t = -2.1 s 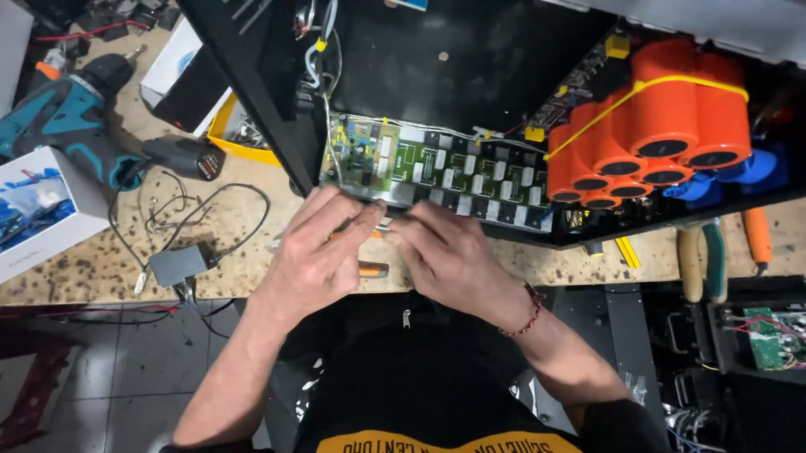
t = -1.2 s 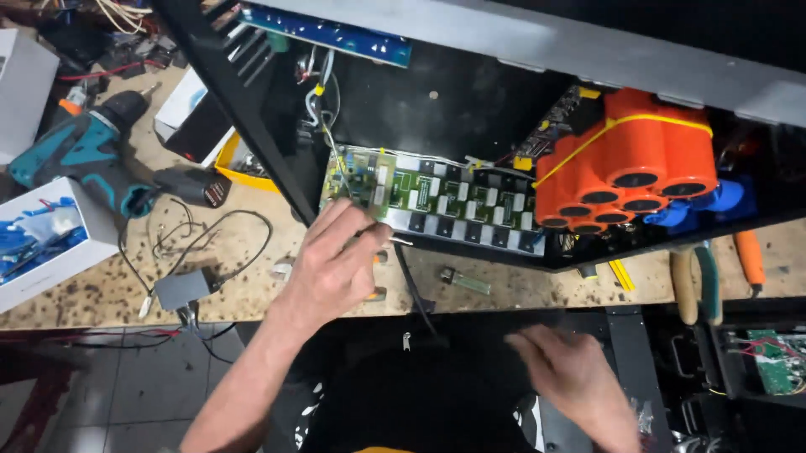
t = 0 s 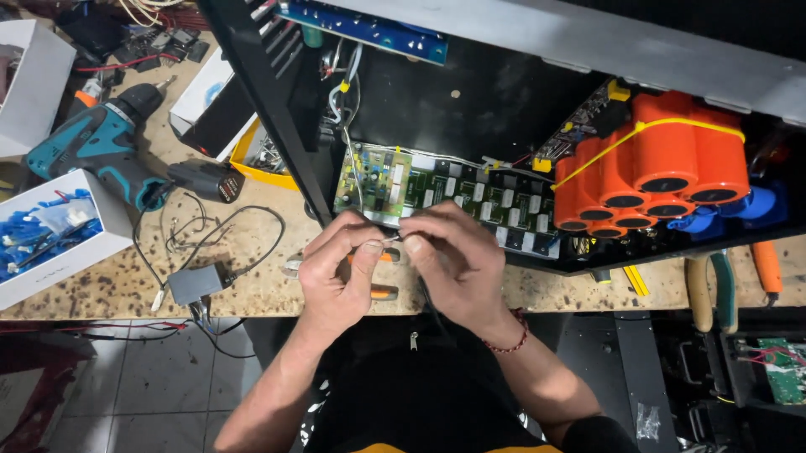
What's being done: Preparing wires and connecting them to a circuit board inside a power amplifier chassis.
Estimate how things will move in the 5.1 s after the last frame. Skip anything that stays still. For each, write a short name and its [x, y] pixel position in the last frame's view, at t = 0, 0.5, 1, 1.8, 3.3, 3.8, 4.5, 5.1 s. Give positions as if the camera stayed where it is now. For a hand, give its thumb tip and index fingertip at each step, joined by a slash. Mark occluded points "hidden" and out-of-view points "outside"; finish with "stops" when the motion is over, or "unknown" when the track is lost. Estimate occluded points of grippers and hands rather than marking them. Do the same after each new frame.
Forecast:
left hand: [374, 235]/[389, 244] [385, 233]/[388, 224] [383, 229]/[390, 231] [381, 231]/[389, 235] [382, 235]/[387, 243] [386, 246]/[393, 256] [381, 248]/[386, 261] [379, 242]/[386, 246]
right hand: [410, 233]/[400, 224] [405, 228]/[394, 232] [400, 221]/[390, 223] [400, 229]/[399, 233] [406, 233]/[402, 240] [410, 248]/[414, 254] [397, 243]/[391, 242] [403, 250]/[402, 232]

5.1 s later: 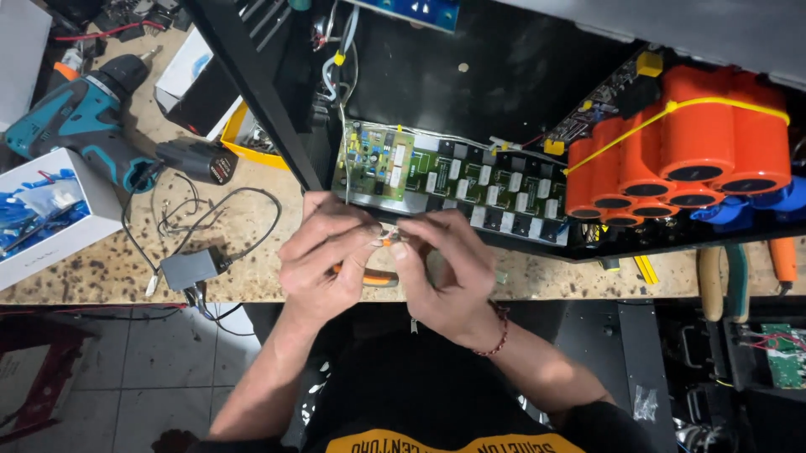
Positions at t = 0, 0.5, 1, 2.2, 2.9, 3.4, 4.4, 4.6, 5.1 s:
left hand: [376, 231]/[383, 236] [374, 225]/[381, 228] [369, 224]/[381, 225] [361, 229]/[380, 235] [377, 227]/[383, 234] [378, 224]/[377, 227] [381, 227]/[380, 226] [375, 224]/[377, 222] [372, 217]/[376, 216]
right hand: [402, 240]/[401, 220] [403, 225]/[398, 222] [411, 226]/[402, 215] [383, 220]/[373, 223] [390, 222]/[385, 219] [395, 224]/[386, 229] [391, 221]/[381, 223] [391, 218]/[380, 220] [389, 227]/[382, 226]

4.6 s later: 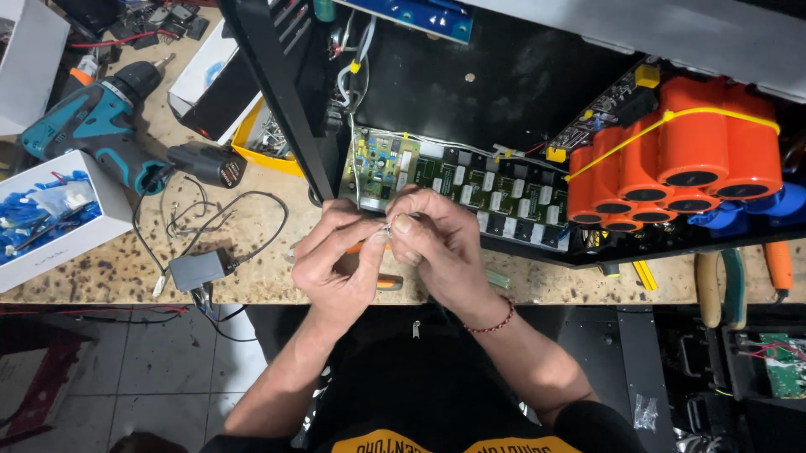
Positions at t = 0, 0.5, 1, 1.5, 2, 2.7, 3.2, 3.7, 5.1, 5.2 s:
right hand: [400, 220]/[389, 221] [397, 229]/[391, 228] [408, 212]/[395, 204] [401, 220]/[386, 211] [402, 214]/[397, 218] [415, 222]/[400, 212] [409, 218]/[382, 205] [393, 221]/[387, 224] [410, 209]/[398, 214] [412, 209]/[394, 209]

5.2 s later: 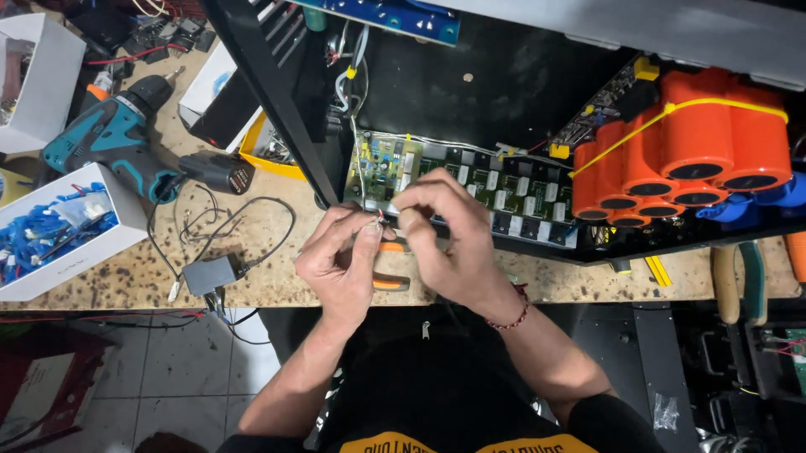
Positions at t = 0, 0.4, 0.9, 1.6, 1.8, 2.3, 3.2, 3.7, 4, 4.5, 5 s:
left hand: [378, 221]/[383, 217] [380, 221]/[383, 217] [380, 221]/[387, 216] [380, 221]/[387, 218] [374, 224]/[381, 216] [358, 222]/[372, 217] [359, 221]/[376, 221] [361, 221]/[370, 220] [365, 220]/[379, 219] [371, 226]/[378, 228] [364, 221]/[368, 215]
right hand: [411, 208]/[393, 209] [398, 216]/[387, 222] [398, 215]/[393, 214] [396, 215]/[387, 211] [396, 217]/[386, 216] [391, 206]/[371, 201] [384, 210]/[363, 196] [388, 221]/[367, 232] [408, 211]/[385, 208] [377, 215]/[371, 220] [379, 220]/[363, 217]

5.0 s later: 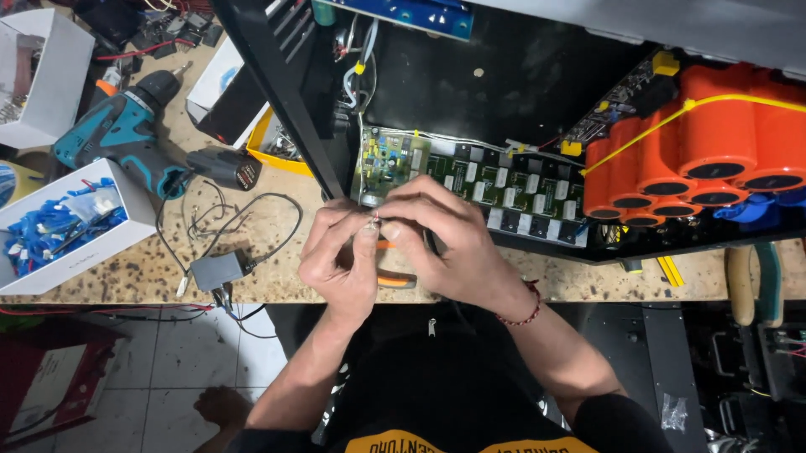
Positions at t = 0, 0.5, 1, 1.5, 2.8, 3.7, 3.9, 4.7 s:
thin white cable with stripped ends: [361, 179] [367, 178] [378, 182] [369, 183] [379, 189] [382, 189] [380, 193] [381, 182]
left hand: [372, 220]/[376, 214] [371, 231]/[369, 209] [359, 234]/[372, 215] [362, 227]/[372, 214] [374, 246]/[377, 229] [383, 248]/[382, 245] [389, 253]/[389, 256] [401, 230]/[405, 232]
right hand: [388, 219]/[372, 216] [380, 227]/[372, 226] [379, 235]/[370, 239] [384, 229]/[378, 232] [405, 235]/[389, 239] [400, 242]/[389, 246] [405, 245]/[388, 250] [420, 235]/[409, 237]

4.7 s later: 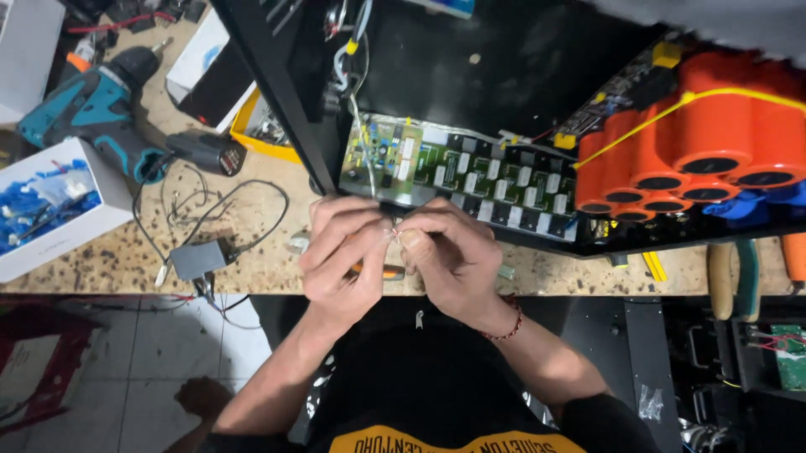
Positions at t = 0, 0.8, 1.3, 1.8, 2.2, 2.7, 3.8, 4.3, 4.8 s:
thin white cable with stripped ends: [370, 174] [352, 174] [354, 171] [350, 170] [345, 172] [340, 169] [348, 173] stops
left hand: [390, 223]/[395, 226] [357, 225]/[371, 231] [354, 225]/[366, 227] [352, 219]/[367, 221] [354, 220]/[368, 225] [365, 219]/[376, 227] [363, 227]/[375, 235] stops
right hand: [409, 228]/[398, 230] [384, 236]/[356, 229] [373, 229]/[361, 228] [405, 214]/[384, 215] [390, 226]/[364, 224] [376, 229]/[368, 223] [401, 233]/[389, 228] [402, 248]/[390, 248] [398, 237]/[370, 249]

